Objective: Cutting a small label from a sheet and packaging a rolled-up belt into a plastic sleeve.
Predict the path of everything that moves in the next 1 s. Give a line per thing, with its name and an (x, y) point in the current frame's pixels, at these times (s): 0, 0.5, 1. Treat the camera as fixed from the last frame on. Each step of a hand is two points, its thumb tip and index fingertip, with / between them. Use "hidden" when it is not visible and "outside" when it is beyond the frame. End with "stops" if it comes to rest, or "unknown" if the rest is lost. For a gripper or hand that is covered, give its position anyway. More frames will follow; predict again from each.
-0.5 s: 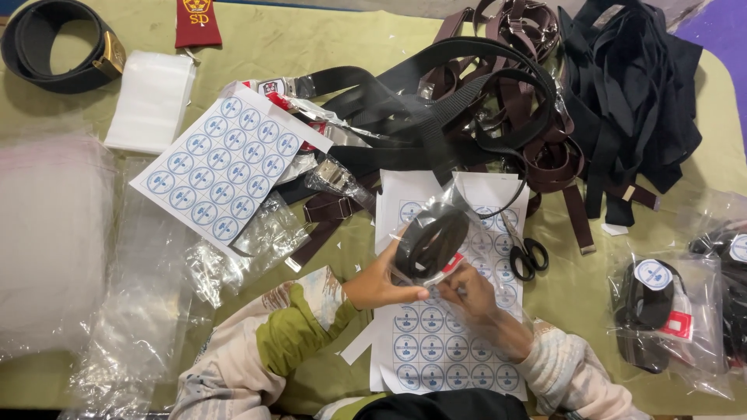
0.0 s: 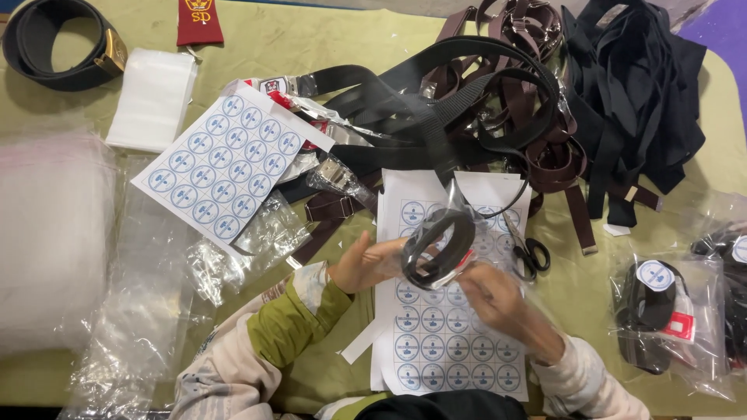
rolled black belt: (438, 249) (413, 269) (398, 239)
clear plastic sleeve: (446, 222) (503, 289) (492, 220)
left hand: (366, 231)/(437, 250) (413, 276)/(432, 244) (390, 240)/(406, 212)
right hand: (462, 285)/(457, 286) (495, 293)/(463, 276) (554, 277)/(554, 268)

